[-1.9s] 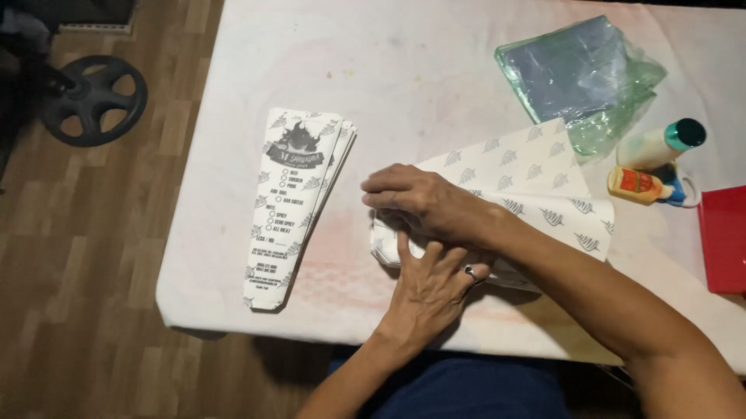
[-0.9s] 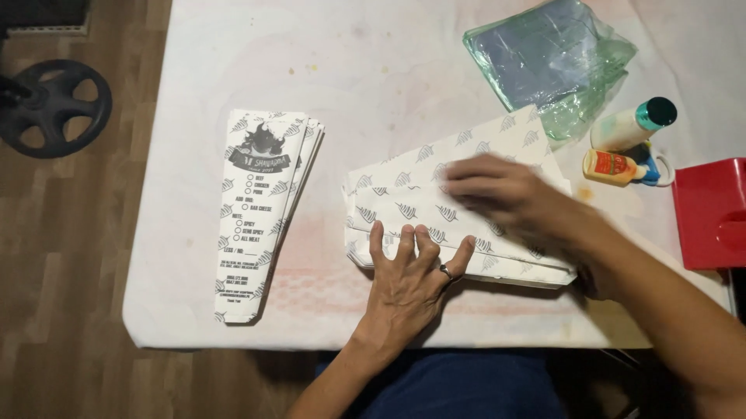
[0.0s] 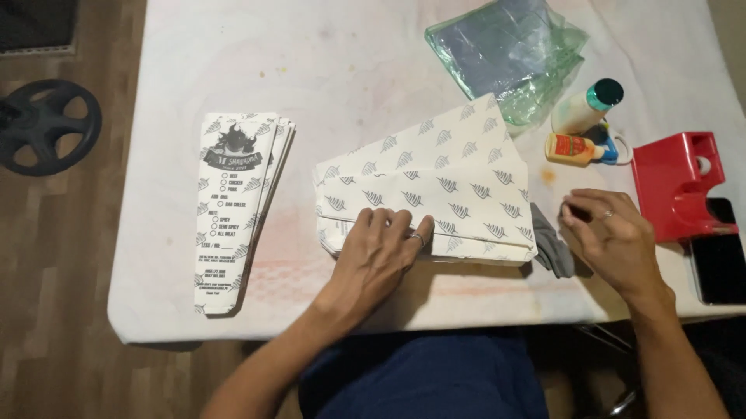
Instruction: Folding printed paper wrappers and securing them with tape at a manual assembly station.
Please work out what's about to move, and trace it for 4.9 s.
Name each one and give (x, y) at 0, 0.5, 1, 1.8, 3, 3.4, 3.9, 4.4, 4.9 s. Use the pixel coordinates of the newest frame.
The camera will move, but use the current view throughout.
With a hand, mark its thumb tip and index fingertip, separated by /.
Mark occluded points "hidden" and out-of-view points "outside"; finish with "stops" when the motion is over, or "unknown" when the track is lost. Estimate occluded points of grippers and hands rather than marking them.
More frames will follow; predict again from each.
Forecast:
printed paper wrapper: (429, 209) (354, 158) (235, 197) (229, 212) stops
printed paper wrapper: (443, 142) (443, 142) (443, 142) (428, 186) stops
left hand: (394, 234)/(426, 216) (303, 189)/(301, 182) (263, 250)/(215, 235) (379, 242)/(369, 227) (425, 238)/(421, 236) (422, 232)/(419, 233) (384, 243)/(383, 239) (348, 239)/(345, 239) (345, 241)/(342, 239)
right hand: (567, 214)/(567, 201) (560, 210)/(573, 186) (545, 203)/(558, 181) (475, 254)/(478, 234) (472, 249)/(477, 234) (474, 232)/(476, 232) (419, 243)/(420, 242) (398, 248)/(404, 247) (402, 244)/(404, 245)

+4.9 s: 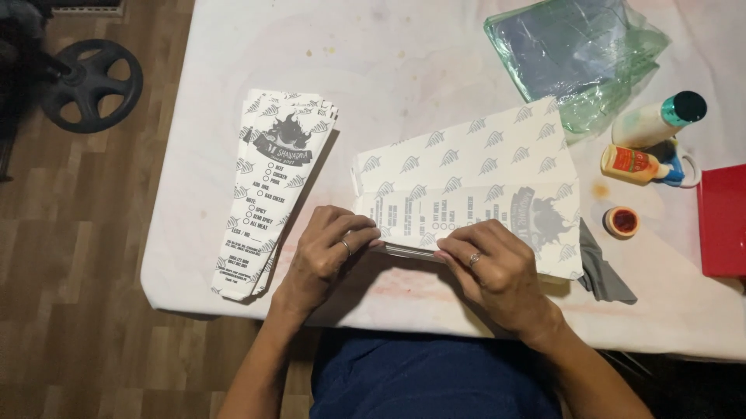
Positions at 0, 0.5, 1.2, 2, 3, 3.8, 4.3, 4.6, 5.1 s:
left hand: (380, 237)/(377, 234) (380, 227)/(376, 223) (379, 223)/(376, 221) (376, 237)/(374, 235) (380, 226)/(365, 229) (404, 263)/(414, 236) (410, 280)/(452, 244) (398, 267)/(454, 243) (390, 263)/(455, 241)
right hand: (439, 248)/(440, 248) (441, 232)/(444, 233) (439, 237)/(442, 235) (441, 250)/(443, 253) (449, 243)/(445, 234) (478, 247)/(479, 246) (475, 243)/(478, 237) (508, 253)/(516, 251) (502, 249)/(530, 252)

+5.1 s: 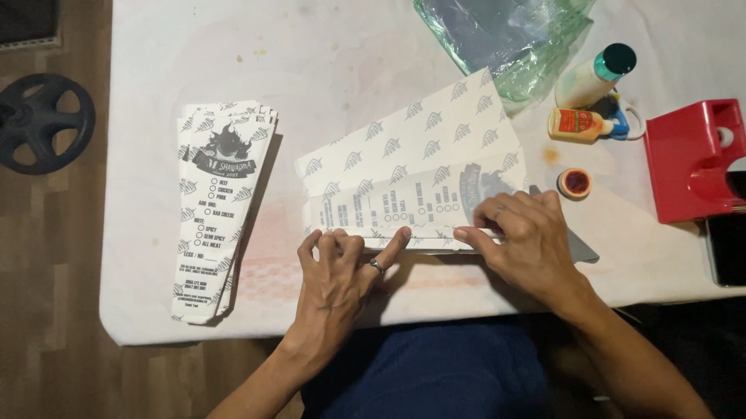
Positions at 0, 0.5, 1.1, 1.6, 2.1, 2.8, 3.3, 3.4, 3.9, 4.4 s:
small round orange cap: (574, 183) (574, 183) (578, 182) (507, 210) (414, 248) (383, 234) (351, 234) (351, 232) (364, 239) (376, 235)
left hand: (348, 263)/(405, 231) (343, 264)/(402, 233) (358, 270)/(402, 236) (365, 266)/(400, 234) (357, 270)/(399, 232) (398, 276)/(364, 217) (379, 259)/(362, 220) (376, 260)/(357, 223) (380, 242)/(369, 227) (393, 245)/(382, 229)
right hand: (456, 231)/(484, 230) (487, 227)/(503, 224) (569, 189)/(576, 177) (442, 262)/(434, 236) (413, 261)/(404, 234) (387, 246)/(376, 218) (356, 247)/(348, 194) (366, 253)/(369, 213) (421, 242)/(417, 238) (422, 247)/(415, 234)

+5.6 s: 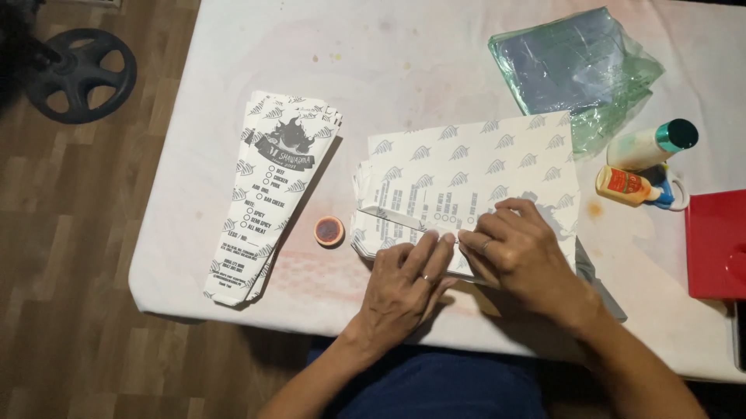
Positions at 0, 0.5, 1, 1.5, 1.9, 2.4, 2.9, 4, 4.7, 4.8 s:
printed paper wrapper: (472, 192) (468, 197) (460, 204) (476, 216) (476, 217) (472, 220) (473, 221) (474, 225) (466, 220) (468, 219)
small round orange cap: (329, 230) (329, 230) (329, 230) (329, 230) (329, 230) (329, 230) (329, 230) (329, 230) (304, 232) hidden
left hand: (456, 277)/(451, 239) (464, 276)/(444, 235) (464, 272)/(444, 233) (445, 266)/(435, 247) (404, 222)/(408, 220) (404, 223)/(410, 221) (410, 227)/(421, 224) (427, 255)/(443, 226) (438, 273)/(440, 253) (434, 269)/(443, 254)
right hand: (463, 245)/(462, 237) (457, 130)/(459, 131) (473, 181)/(479, 198) (453, 249)/(454, 228) (457, 239)/(456, 238) (517, 259)/(512, 259) (513, 250)/(519, 250) (532, 277)/(521, 260) (310, 238)/(305, 232) (314, 230)/(295, 225)

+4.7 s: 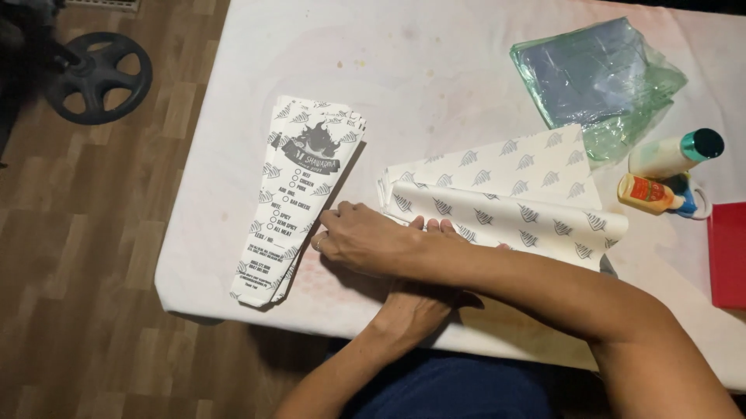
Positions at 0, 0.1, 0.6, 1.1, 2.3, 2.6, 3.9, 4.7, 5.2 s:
printed paper wrapper: (495, 227) (496, 226) (503, 235) (496, 235) (501, 237) (503, 238) (299, 189) (302, 186) (300, 199)
printed paper wrapper: (515, 169) (515, 169) (515, 169) (515, 169) (515, 169) (515, 169) (515, 169) (515, 169) (501, 208)
small round orange cap: (330, 236) hidden hidden hidden hidden hidden (643, 234) (653, 233) (653, 233)
left hand: (467, 279)/(469, 259) (462, 275)/(471, 261) (488, 305)/(490, 262) (485, 309)/(509, 251) (486, 311)/(510, 251) (495, 306)/(502, 253) (288, 210)/(262, 201) (326, 237)/(274, 198) (468, 270)/(465, 250)
right hand: (338, 243)/(332, 236) (346, 235)/(327, 229) (447, 221)/(434, 199) (535, 233)/(522, 208) (505, 221)/(491, 200) (421, 205)/(406, 201) (648, 234)/(655, 219) (515, 278)/(520, 270) (517, 277)/(522, 270)

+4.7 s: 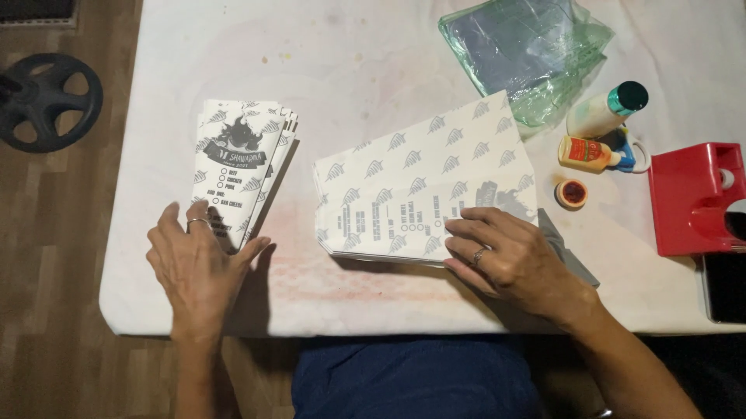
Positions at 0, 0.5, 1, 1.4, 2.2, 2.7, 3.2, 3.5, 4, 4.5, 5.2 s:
printed paper wrapper: (224, 192) (216, 206) stops
left hand: (262, 240)/(201, 207) (397, 254)/(391, 236) (396, 255)/(390, 235) (400, 264)/(389, 224) (421, 196)/(396, 134) (401, 263)/(405, 246) (400, 251)/(398, 245) (399, 249)/(399, 244) (402, 242)/(398, 241) (398, 242)/(397, 238) (341, 242)/(340, 242)
right hand: (443, 257)/(448, 248) (443, 256)/(449, 247) (442, 260)/(443, 246) (486, 273)/(490, 224) (422, 261)/(426, 242) (426, 267)/(424, 244) (427, 255)/(427, 246) (430, 252)/(425, 246) (425, 258)/(424, 246) (402, 248)/(406, 244) (403, 250)/(406, 251)

